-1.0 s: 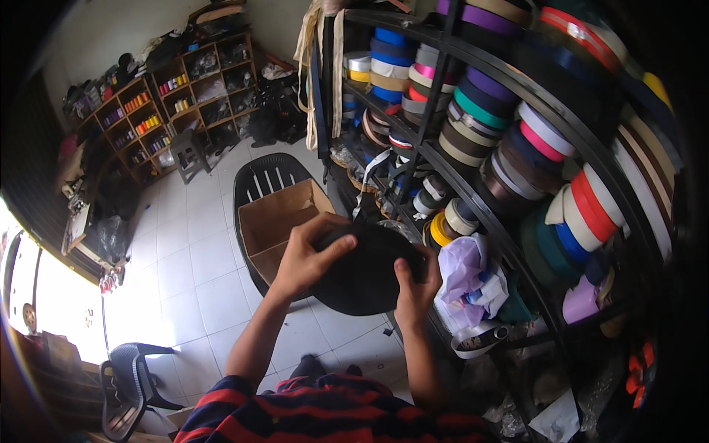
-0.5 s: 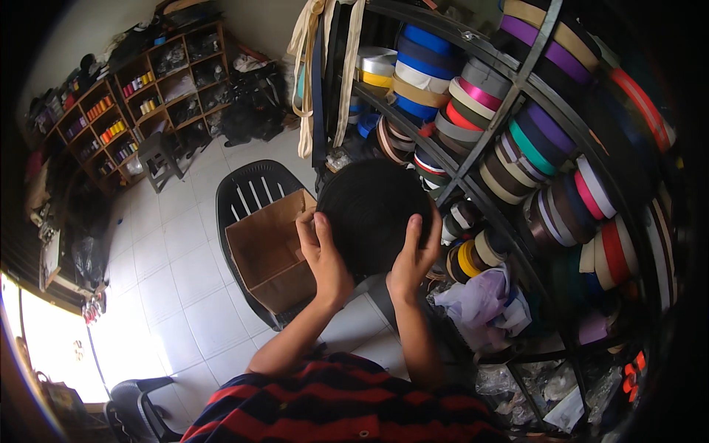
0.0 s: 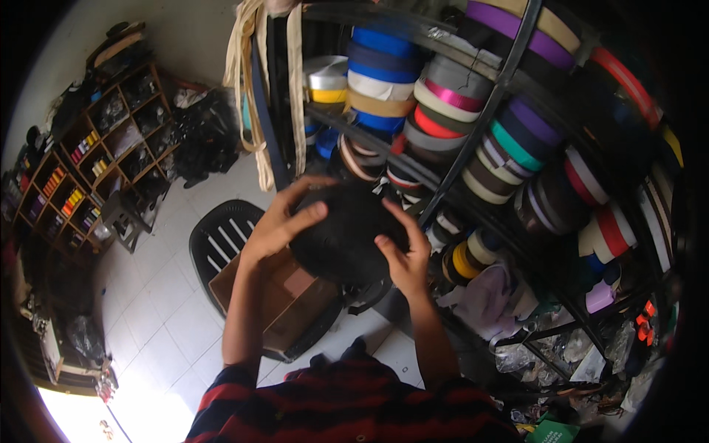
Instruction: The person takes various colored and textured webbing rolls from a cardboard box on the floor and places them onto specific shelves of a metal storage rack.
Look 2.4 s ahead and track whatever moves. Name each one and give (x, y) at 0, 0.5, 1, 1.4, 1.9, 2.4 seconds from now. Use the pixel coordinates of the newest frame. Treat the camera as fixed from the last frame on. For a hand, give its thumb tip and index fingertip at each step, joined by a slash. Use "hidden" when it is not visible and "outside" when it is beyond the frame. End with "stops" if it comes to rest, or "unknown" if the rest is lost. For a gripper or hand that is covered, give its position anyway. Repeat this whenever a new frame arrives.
black webbing roll: (346, 233) (391, 159) (404, 185) (377, 137) (394, 2) (423, 18)
left hand: (327, 206)/(332, 187) (340, 168)/(334, 155) (374, 170)/(370, 163) (349, 130)/(334, 101) outside outside
right hand: (376, 235)/(388, 204) (432, 172)/(444, 152) (445, 186)/(450, 168) (421, 133)/(431, 115) outside/(441, 2) (422, 30)/(448, 27)

